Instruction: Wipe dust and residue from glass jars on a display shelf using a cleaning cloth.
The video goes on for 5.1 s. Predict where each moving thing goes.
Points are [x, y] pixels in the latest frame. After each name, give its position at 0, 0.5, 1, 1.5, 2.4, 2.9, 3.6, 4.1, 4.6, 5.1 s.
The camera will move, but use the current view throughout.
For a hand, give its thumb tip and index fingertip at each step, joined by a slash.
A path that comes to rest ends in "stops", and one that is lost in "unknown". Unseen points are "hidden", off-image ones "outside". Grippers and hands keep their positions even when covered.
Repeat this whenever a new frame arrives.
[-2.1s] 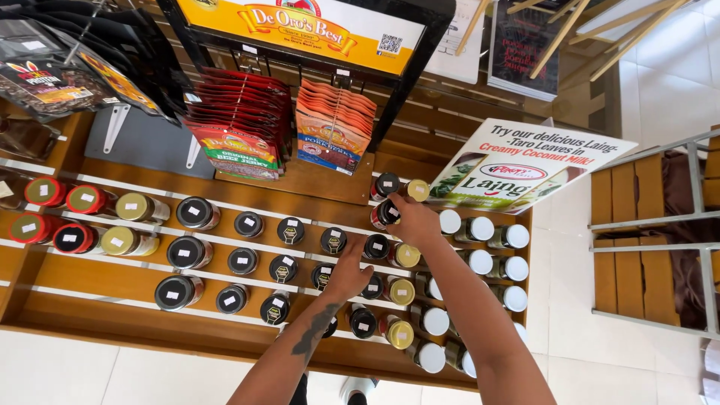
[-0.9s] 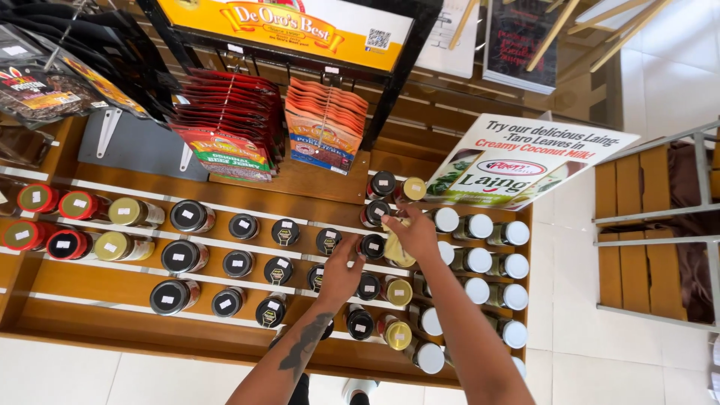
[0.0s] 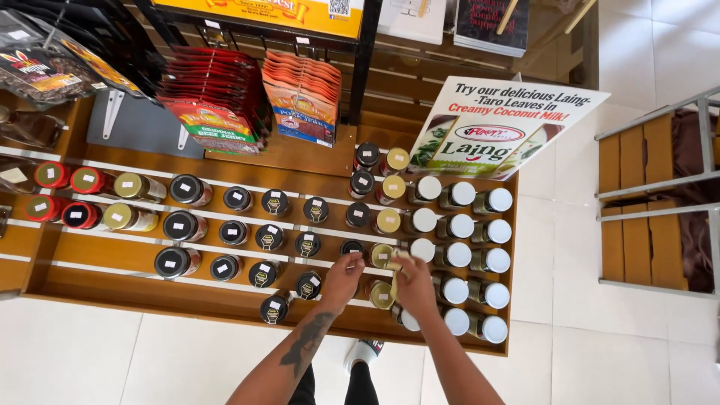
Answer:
yellow cleaning cloth: [395, 273] [381, 282] [403, 275] [433, 292] [432, 325] [411, 313] [436, 304] [414, 290] hidden hidden
gold-lidded glass jar with red label: [379, 294] [378, 290] [394, 286] [390, 276] [370, 287] [370, 293] [387, 291] [399, 299] [388, 306] [383, 301]
left hand: [362, 263]/[362, 256] [363, 276]/[363, 268] [398, 321]/[394, 266] [406, 311]/[396, 258] [376, 294]/[372, 248] [378, 312]/[380, 261] [411, 326]/[392, 264] [409, 331]/[397, 269] [366, 304]/[393, 254] [361, 324]/[378, 260]
right hand: [397, 272]/[393, 257] [377, 308]/[375, 276] [393, 299]/[399, 261] [430, 296]/[430, 257] [442, 341]/[434, 311] [423, 303]/[406, 283] [421, 309]/[415, 272] [396, 345]/[401, 280] [388, 326]/[399, 279] [383, 323]/[390, 283]

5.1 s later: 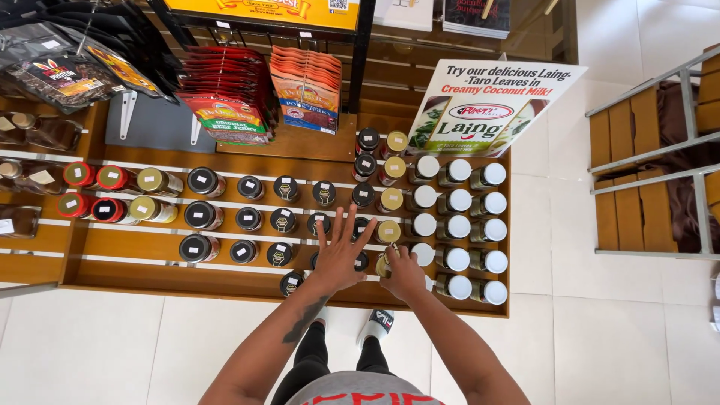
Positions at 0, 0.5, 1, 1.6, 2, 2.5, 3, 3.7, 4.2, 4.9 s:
yellow cleaning cloth: hidden hidden hidden [405, 220] [408, 222] [411, 225] [423, 255] [429, 302] [433, 330] [427, 330]
gold-lidded glass jar with red label: [387, 232] [387, 232] [387, 232] [387, 232] [383, 228] [399, 227] [401, 269] [401, 305] [393, 329] [387, 328]
left hand: [363, 280]/[375, 220] [363, 287]/[380, 232] [365, 288]/[381, 234] [370, 269]/[366, 229] [369, 276]/[364, 228] [378, 271]/[373, 215] [401, 287]/[390, 231] [406, 310]/[396, 246] [374, 274]/[400, 258] [371, 250]/[391, 260]
right hand: [384, 284]/[389, 248] [383, 284]/[390, 248] [384, 274]/[390, 247] [385, 243]/[398, 221] [378, 248]/[389, 216] [395, 243]/[416, 213] [397, 276]/[423, 232] [390, 313]/[421, 252] [390, 359]/[411, 279] [385, 367]/[406, 286]

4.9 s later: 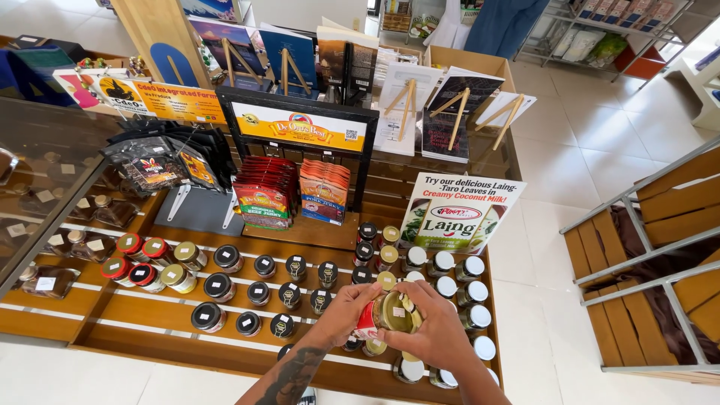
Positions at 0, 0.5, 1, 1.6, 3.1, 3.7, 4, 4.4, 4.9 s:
left hand: [375, 284]/[389, 296] [374, 295]/[389, 282] [375, 293]/[385, 276] [369, 289]/[380, 276] [368, 300]/[382, 273] [368, 303]/[382, 273] stops

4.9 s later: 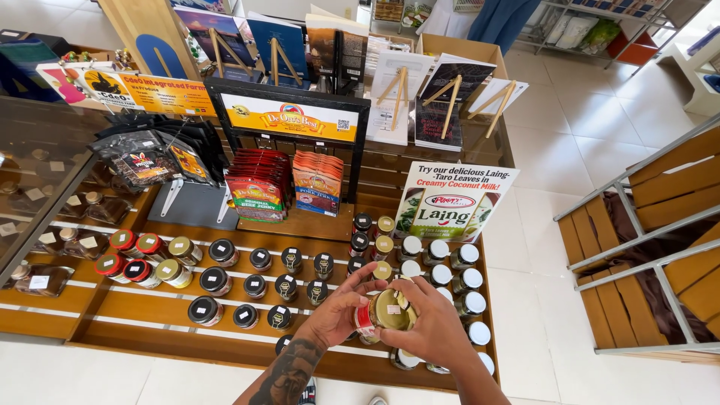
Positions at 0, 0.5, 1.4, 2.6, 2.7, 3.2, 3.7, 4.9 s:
yellow cleaning cloth: [407, 308] [409, 308] [408, 308] [408, 309] [410, 309] [412, 308] [410, 308] [430, 283]
gold-lidded glass jar with red label: [381, 313] [383, 313] [382, 313] [383, 313] [383, 313] [385, 311] [385, 314] [377, 291]
right hand: [382, 335]/[392, 286] [383, 336]/[394, 286] [384, 336]/[393, 286] [383, 336]/[394, 287] [385, 335]/[396, 287] [385, 334]/[398, 285] [384, 334]/[394, 289] [432, 275]/[436, 247]

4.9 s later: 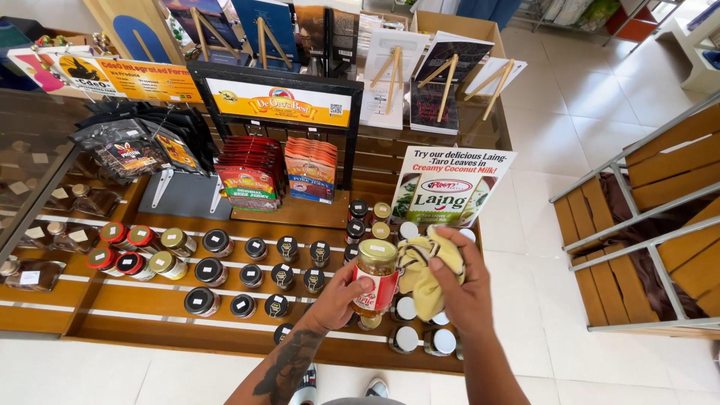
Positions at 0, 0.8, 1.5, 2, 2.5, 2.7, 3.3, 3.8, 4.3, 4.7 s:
yellow cleaning cloth: [429, 270] [394, 305] [391, 302] [395, 303] [391, 307] [389, 307] [391, 309] [404, 295] [403, 280] [407, 282]
gold-lidded glass jar with red label: [375, 278] [374, 271] [362, 266] [362, 272] [360, 269] [359, 268] [364, 273] [363, 270] [379, 269] [387, 274]
left hand: [370, 281]/[381, 260] [381, 283]/[373, 252] [382, 281]/[362, 243] [382, 288]/[364, 250] [383, 289]/[361, 248] [381, 287]/[361, 248] [386, 291]/[366, 254] [381, 295]/[365, 249] [392, 292]/[376, 249] [364, 302]/[360, 257]
right hand: [431, 262]/[435, 233] [387, 280]/[384, 264] [382, 288]/[382, 264] [382, 288]/[383, 267] [381, 298]/[380, 267] [378, 298]/[378, 268] [385, 290]/[382, 270] [400, 287]/[391, 260] [371, 289]/[385, 247] [388, 293]/[394, 257]

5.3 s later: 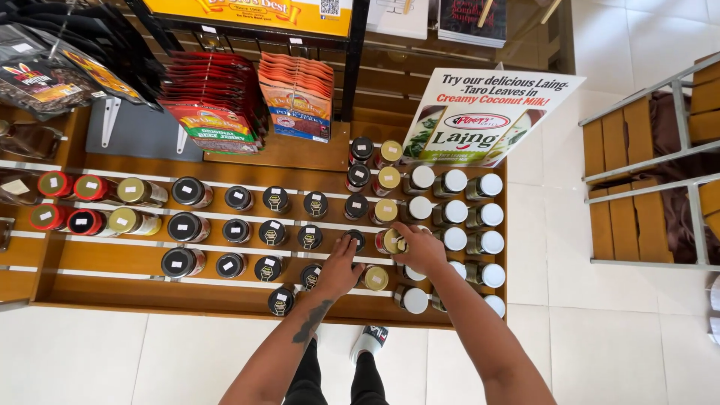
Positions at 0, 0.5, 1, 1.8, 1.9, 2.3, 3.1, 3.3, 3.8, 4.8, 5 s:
yellow cleaning cloth: [402, 244] [393, 246] [395, 239] [386, 210] [388, 207] [411, 228] [472, 318] [367, 335] [375, 341] [362, 366] [407, 314]
gold-lidded glass jar with red label: [384, 210] [384, 210] [384, 210] [384, 211] [384, 210] [397, 232] [366, 280] [362, 259] [340, 265] [331, 268] [327, 275]
left hand: [363, 266]/[354, 239] [366, 270]/[356, 242] [367, 271]/[360, 242] [366, 261]/[363, 234] [366, 259]/[362, 232] [380, 258]/[368, 206] [378, 290]/[381, 253] [352, 269]/[367, 241] [328, 261]/[340, 229] [315, 267]/[327, 230] [352, 301]/[327, 238]
right hand: [393, 261]/[394, 224] [389, 261]/[386, 228] [401, 251]/[396, 221] [386, 229]/[388, 195] [387, 227]/[391, 192] [401, 247]/[406, 204] [441, 320]/[449, 268] [369, 342]/[357, 323] [379, 328]/[381, 283] [379, 372]/[360, 351] [424, 323]/[409, 284]

